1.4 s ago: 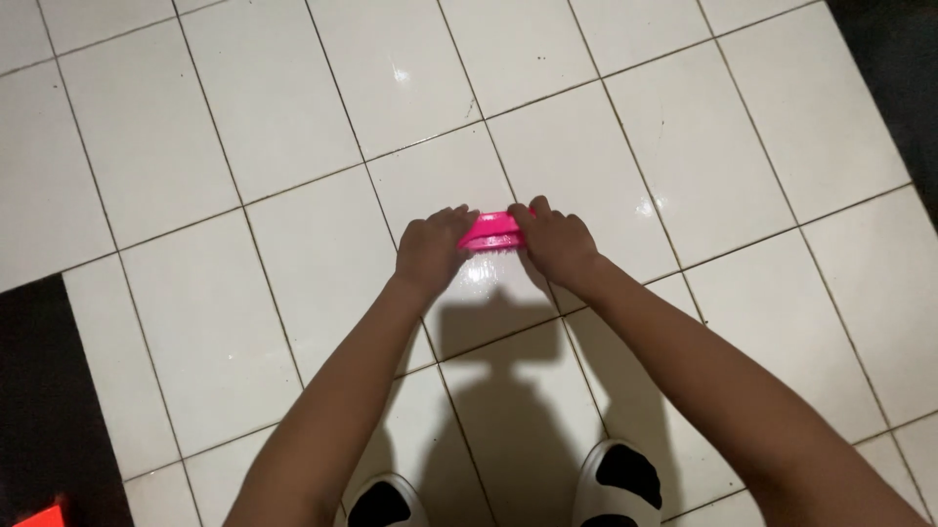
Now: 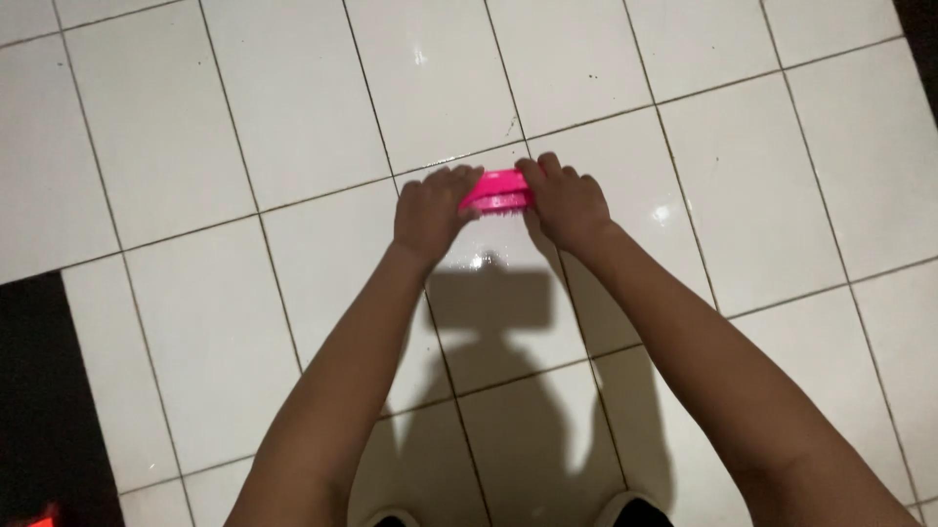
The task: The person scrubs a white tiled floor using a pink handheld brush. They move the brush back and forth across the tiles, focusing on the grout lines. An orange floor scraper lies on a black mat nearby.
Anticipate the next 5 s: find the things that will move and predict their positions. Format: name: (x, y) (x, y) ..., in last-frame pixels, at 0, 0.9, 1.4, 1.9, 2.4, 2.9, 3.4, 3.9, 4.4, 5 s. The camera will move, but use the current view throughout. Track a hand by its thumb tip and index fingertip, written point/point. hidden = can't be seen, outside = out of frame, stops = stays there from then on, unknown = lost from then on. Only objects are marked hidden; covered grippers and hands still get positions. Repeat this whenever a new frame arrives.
pink handheld scrub brush: (497, 190) (493, 126) (501, 159) (423, 190) (361, 194) (392, 185) (393, 194) (413, 215) (428, 229) (366, 226)
left hand: (478, 215)/(479, 172) (479, 145)/(470, 104) (462, 184)/(470, 145) (388, 200)/(390, 181) (349, 222)/(329, 184) (384, 206)/(358, 172) (393, 213)/(360, 181) (410, 232)/(379, 195) (420, 248)/(397, 207) (369, 247)/(332, 212)
right hand: (529, 210)/(525, 168) (524, 131)/(523, 104) (545, 163)/(533, 141) (456, 210)/(447, 168) (381, 208)/(362, 161) (415, 194)/(403, 152) (413, 208)/(395, 161) (438, 235)/(426, 185) (451, 247)/(440, 198) (390, 240)/(372, 195)

